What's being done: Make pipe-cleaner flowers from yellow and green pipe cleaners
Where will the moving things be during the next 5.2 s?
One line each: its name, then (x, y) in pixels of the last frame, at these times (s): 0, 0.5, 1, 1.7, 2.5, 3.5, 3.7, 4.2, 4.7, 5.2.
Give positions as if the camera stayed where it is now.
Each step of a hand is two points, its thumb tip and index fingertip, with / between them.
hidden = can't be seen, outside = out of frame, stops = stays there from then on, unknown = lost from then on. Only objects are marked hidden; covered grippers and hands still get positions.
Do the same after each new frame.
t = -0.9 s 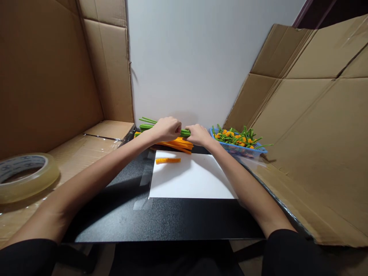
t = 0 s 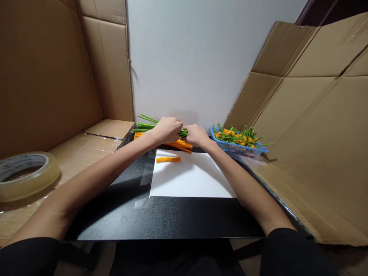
bundle of green pipe cleaners: (163, 129) (164, 128) (165, 128) (170, 121) (158, 130) (168, 130) (172, 130) stops
single green pipe cleaner: (161, 123) (161, 124) (158, 123) (138, 96) (147, 103) (179, 132) (189, 128) (228, 127) (248, 129) (241, 129)
coiled yellow-orange pipe cleaner: (168, 159) (168, 159) (168, 159) (168, 159) (168, 159) (168, 159) (168, 159) (168, 160) (182, 147) (183, 147)
left hand: (175, 132)/(176, 133) (173, 129)/(175, 132) (178, 127)/(181, 129) (146, 96)/(148, 96) (153, 104)/(156, 103) (182, 133)/(185, 134) (175, 123)/(175, 128) (178, 163)/(179, 159) (193, 145)/(189, 142) (194, 145)/(190, 142)
right hand: (183, 137)/(183, 135) (184, 137)/(184, 133) (185, 136)/(185, 133) (185, 132)/(188, 129) (171, 136)/(176, 132) (194, 135)/(190, 134) (204, 136)/(205, 139) (204, 141)/(202, 141) (214, 132)/(210, 132) (215, 131)/(212, 132)

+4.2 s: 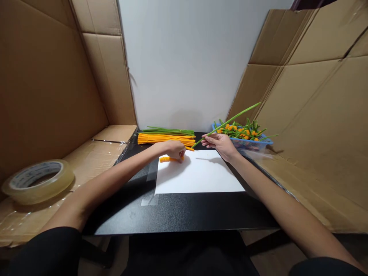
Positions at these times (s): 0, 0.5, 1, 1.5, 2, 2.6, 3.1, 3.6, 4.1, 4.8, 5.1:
single green pipe cleaner: (227, 122) (245, 123) (239, 123) (243, 121) (236, 133) (225, 131) (214, 132) (209, 133) (217, 128) (202, 149) (202, 149)
coiled yellow-orange pipe cleaner: (171, 159) (183, 145) (184, 146) (184, 145) (193, 139) (196, 140) (195, 141) (194, 140) (201, 127) (195, 139) (195, 139)
left hand: (180, 161)/(182, 158) (194, 142)/(189, 140) (194, 143)/(190, 140) (196, 142)/(192, 139) (205, 135)/(199, 139) (206, 135)/(201, 144) (207, 134)/(200, 144) (207, 132)/(201, 143) (194, 131)/(191, 131) (205, 129)/(200, 133) (200, 134)/(197, 137)
right hand: (204, 138)/(203, 138) (212, 128)/(209, 129) (214, 127)/(211, 128) (213, 128)/(211, 128) (207, 132)/(204, 132) (213, 129)/(210, 130) (209, 131)/(206, 131) (214, 126)/(212, 128) (232, 123)/(236, 125) (213, 129)/(212, 120) (218, 132)/(207, 125)

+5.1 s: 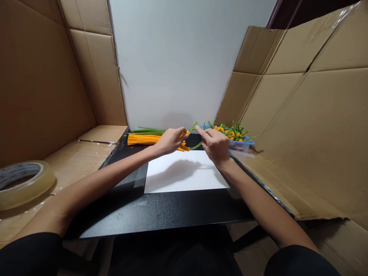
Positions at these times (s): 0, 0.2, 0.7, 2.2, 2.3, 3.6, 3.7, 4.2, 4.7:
right hand: (205, 133)/(195, 126) (204, 134)/(193, 128) (201, 135)/(191, 133) (200, 135)/(193, 137) (199, 134)/(194, 137) (197, 137)/(193, 139) (198, 137)/(194, 138) (194, 139)/(192, 140) (191, 138)/(191, 134)

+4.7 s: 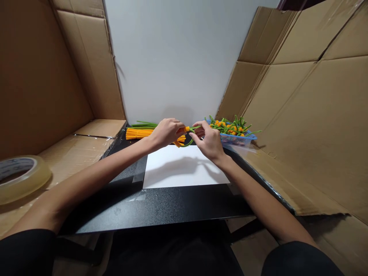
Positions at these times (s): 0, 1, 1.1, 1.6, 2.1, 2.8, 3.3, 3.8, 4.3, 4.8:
single green pipe cleaner: (186, 145) (189, 142) (189, 141) (186, 143) (189, 139) (196, 130) (178, 131) (181, 134) (183, 133) (184, 132)
coiled yellow-orange pipe cleaner: (183, 133) (185, 130) (185, 130) (186, 131) (185, 127) (189, 127) (183, 132) (185, 132) stops
left hand: (186, 131)/(183, 132) (186, 131)/(187, 130) (186, 131)/(187, 131) (189, 131)/(189, 129) (192, 124)/(185, 125) (166, 118)/(161, 121) (181, 129)/(181, 133) (181, 133)/(180, 135) (179, 132)/(180, 134) (182, 131)/(180, 135)
right hand: (191, 133)/(192, 129) (199, 129)/(195, 131) (200, 128)/(196, 131) (194, 131)/(193, 128) (196, 129)/(195, 121) (203, 134)/(202, 137) (197, 135)/(195, 137) (194, 135)/(194, 135) (192, 136)/(189, 135) (190, 135)/(190, 141)

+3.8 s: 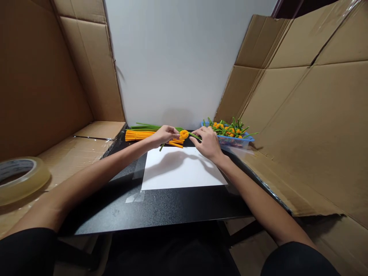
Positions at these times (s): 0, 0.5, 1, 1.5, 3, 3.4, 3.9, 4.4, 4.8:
single green pipe cleaner: (179, 136) (181, 135) (182, 134) (185, 139) (187, 148) (190, 148) (186, 145) stops
right hand: (193, 136)/(192, 137) (191, 137)/(188, 137) (189, 137)/(189, 143) (191, 141)/(191, 146) (186, 136)/(186, 135) (187, 136)/(184, 133) (188, 134)/(185, 131) (186, 136)/(184, 134) (188, 136)/(184, 135)

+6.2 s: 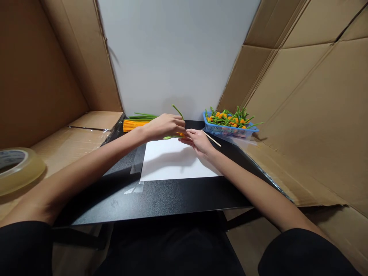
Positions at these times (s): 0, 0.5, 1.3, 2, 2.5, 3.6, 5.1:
single green pipe cleaner: (182, 119) (184, 126) (176, 118) (176, 117) (178, 121) (174, 119) (174, 128)
coiled yellow-orange pipe cleaner: (181, 134) (180, 132) (184, 128) (185, 129) (184, 128) (183, 129) (180, 139)
left hand: (183, 136)/(187, 138) (184, 132)/(184, 133) (189, 128)/(185, 126) (188, 126)/(181, 130) (192, 129)/(184, 132) (188, 124)/(179, 131) (183, 126)/(179, 126)
right hand: (181, 131)/(182, 133) (183, 130)/(185, 129) (186, 127)/(186, 124) (182, 132)/(182, 126) (182, 135)/(181, 127) (183, 129)/(181, 129) (180, 135)/(179, 134)

